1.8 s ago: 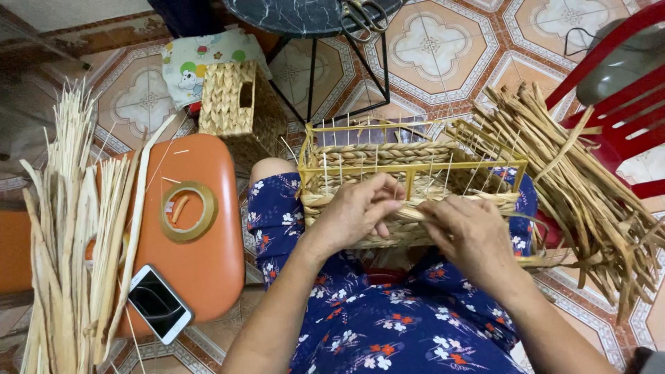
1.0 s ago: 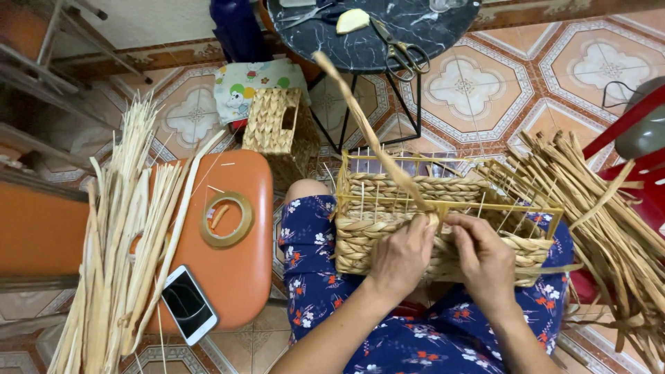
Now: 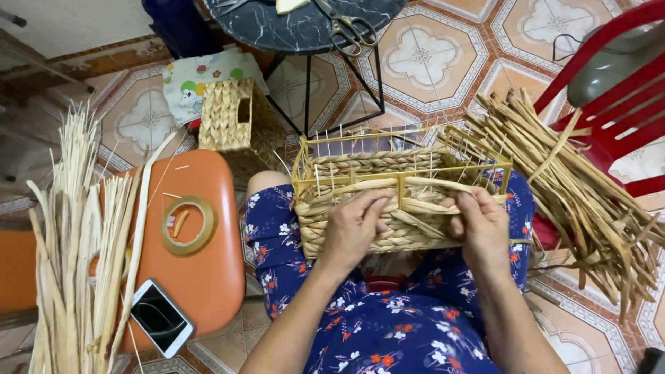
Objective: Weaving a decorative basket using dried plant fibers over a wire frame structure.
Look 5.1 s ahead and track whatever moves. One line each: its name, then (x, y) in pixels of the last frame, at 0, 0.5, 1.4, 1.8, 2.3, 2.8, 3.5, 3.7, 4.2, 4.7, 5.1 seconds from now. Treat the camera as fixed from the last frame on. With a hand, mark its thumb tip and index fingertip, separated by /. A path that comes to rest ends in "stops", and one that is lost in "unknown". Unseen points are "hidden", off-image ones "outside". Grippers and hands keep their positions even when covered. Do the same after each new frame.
pale dried fiber strand: (416, 182) (463, 177) (550, 201) (541, 226) (496, 181) (467, 202) (527, 157) (506, 138) (567, 170) (497, 206) (530, 186)
left hand: (384, 204)/(392, 196) (364, 212)/(368, 202) (406, 208)/(410, 203) (402, 212)/(409, 207) (417, 193)/(413, 196) (416, 194)/(421, 188) (426, 197)/(420, 198) (418, 208)/(421, 200) (420, 192)/(424, 197) (425, 197)/(430, 186) (427, 199)/(428, 185)
right hand: (464, 194)/(455, 194) (519, 199)/(502, 196) (470, 219)/(456, 199) (427, 206)/(424, 185) (445, 226)/(444, 207) (500, 221)/(514, 215) (456, 219)/(453, 205) (440, 204)/(437, 187) (463, 210)/(461, 190) (490, 225)/(503, 219) (467, 241)/(466, 229)

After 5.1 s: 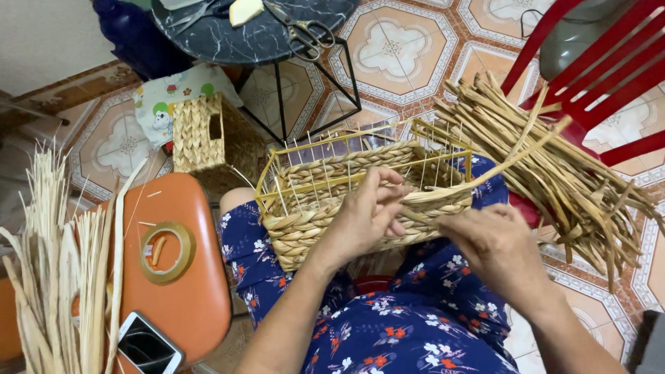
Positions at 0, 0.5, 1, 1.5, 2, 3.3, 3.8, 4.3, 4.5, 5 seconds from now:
pale dried fiber strand: (488, 177) (524, 177) (511, 233) (442, 200) (446, 244) stops
long tan dried fiber strand: hidden hidden hidden hidden hidden (517, 114) (619, 43) (515, 162) (465, 218) (430, 211)
left hand: (397, 199)/(397, 185) (410, 204)/(414, 198) (414, 193)/(407, 196) (422, 194)/(431, 190) (301, 212)/(290, 199) (256, 222)/(258, 209) (261, 217)/(262, 204) (302, 234)/(299, 221) (384, 240)/(386, 226) (409, 215)/(407, 207)
right hand: (439, 237)/(437, 225) (437, 195)/(436, 172) (440, 223)/(436, 187) (451, 198)/(459, 184) (474, 202)/(469, 205) (509, 113)/(512, 114) outside (592, 166)/(582, 150) (474, 223)/(467, 213) (437, 217)/(439, 206)

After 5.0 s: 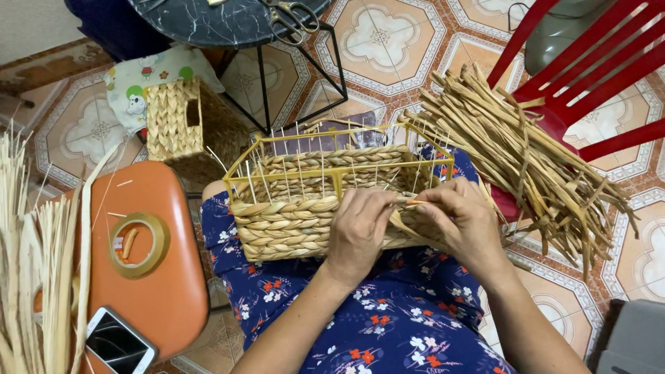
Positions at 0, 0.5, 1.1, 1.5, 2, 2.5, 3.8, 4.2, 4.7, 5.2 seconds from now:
long tan dried fiber strand: (416, 202) (403, 202) (534, 218) (468, 108) (521, 179) (490, 188) (477, 164) (471, 179) (470, 240) (454, 224)
left hand: (393, 206)/(392, 197) (392, 215)/(391, 210) (417, 213)/(414, 204) (400, 198)/(402, 193) (415, 201)/(422, 193) (405, 197)/(402, 182) (418, 202)/(417, 194) (429, 194)/(427, 187) (436, 194)/(446, 190) (426, 204)/(438, 167)
right hand: (423, 208)/(425, 197) (399, 207)/(401, 196) (438, 214)/(441, 206) (419, 200)/(415, 186) (455, 202)/(460, 183) (452, 224)/(461, 203) (448, 196)/(439, 177) (459, 215)/(455, 205) (465, 212)/(466, 200) (463, 240)/(468, 223)

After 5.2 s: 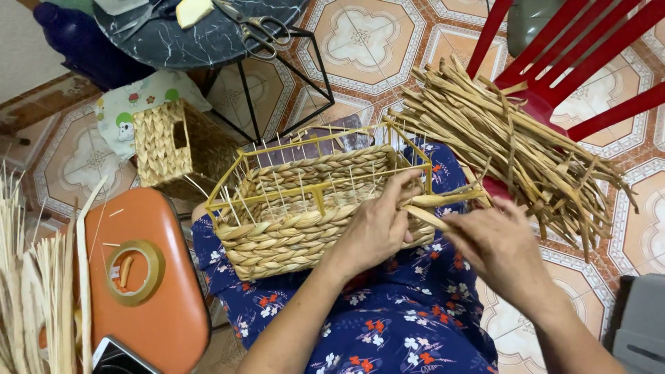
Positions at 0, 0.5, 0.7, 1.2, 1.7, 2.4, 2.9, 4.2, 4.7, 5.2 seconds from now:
wire-frame woven basket: (322, 205) (321, 205) (319, 204) (322, 198) (321, 199) (324, 200) (318, 197) (324, 229) (313, 248) (303, 252)
long tan dried fiber strand: (436, 221) (418, 207) (426, 207) (440, 206) (442, 207) (446, 183) (449, 155) (343, 286) (336, 232) (343, 310)
left hand: (405, 205)/(413, 168) (428, 219)/(417, 212) (420, 203)/(413, 189) (419, 187)/(420, 184) (401, 195)/(403, 179) (418, 195)/(426, 186) (438, 174)/(431, 164) (238, 293)/(228, 280) (243, 283)/(243, 267) (232, 274)/(229, 263)
right hand: (449, 236)/(451, 219) (416, 198)/(413, 183) (438, 188)/(434, 171) (441, 175)/(444, 149) (461, 168)/(456, 172) (460, 177)/(448, 171) (457, 157)/(461, 140) (430, 265)/(437, 218) (345, 270)/(329, 248) outside

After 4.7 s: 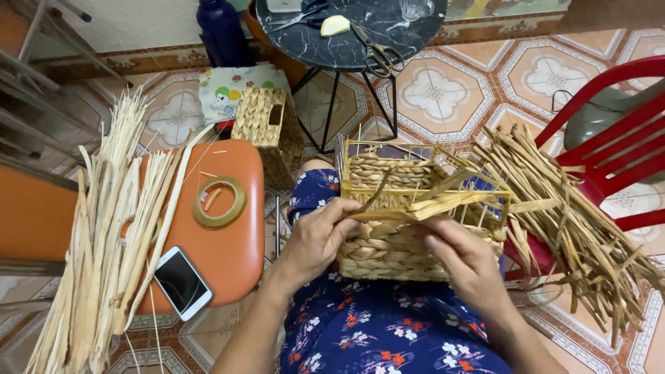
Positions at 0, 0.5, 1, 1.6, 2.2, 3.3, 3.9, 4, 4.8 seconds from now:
long tan dried fiber strand: (447, 203) (439, 263) (431, 241) (391, 224) (393, 236) (464, 307) (425, 275) (425, 274) (406, 237)
left hand: (355, 221)/(359, 209) (349, 211)/(349, 202) (356, 222)/(359, 210) (369, 223)/(376, 212) (368, 213)/(377, 209) (373, 221)/(380, 218) (389, 229)/(390, 217) (395, 232)/(396, 218) (386, 217)/(385, 213)
right hand: (438, 238)/(429, 218) (412, 304)/(398, 311) (382, 224)/(377, 198) (406, 248)/(411, 222) (390, 257)/(401, 217) (399, 233)/(396, 202) (445, 234)/(451, 218) (445, 237)/(455, 228) (413, 255)/(428, 233)

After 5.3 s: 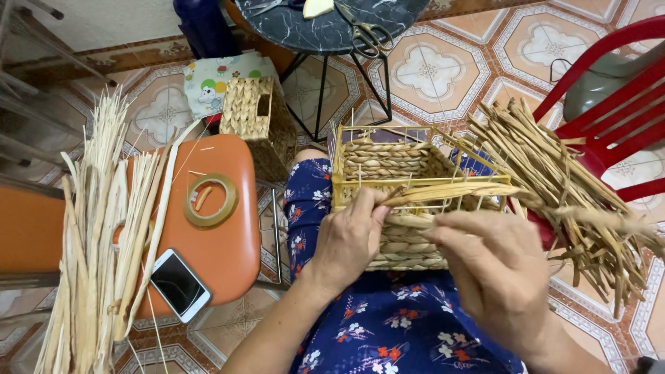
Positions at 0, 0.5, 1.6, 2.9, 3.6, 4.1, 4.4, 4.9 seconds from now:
long tan dried fiber strand: (457, 191) (463, 229) (419, 217) (445, 249) (447, 253) (448, 254) (442, 251) (436, 253)
left hand: (385, 208)/(381, 204) (386, 208)/(389, 203) (378, 219)/(375, 206) (404, 234)/(394, 238) (409, 240)/(397, 243) (409, 242)/(404, 226) (409, 251)/(394, 228) (387, 228)/(383, 216)
right hand: (438, 237)/(438, 224) (420, 228)/(416, 222) (434, 229)/(436, 214) (428, 134)/(416, 129) (403, 231)/(392, 232) (407, 230)/(390, 233) (413, 226)/(407, 220) (423, 218)/(419, 219)

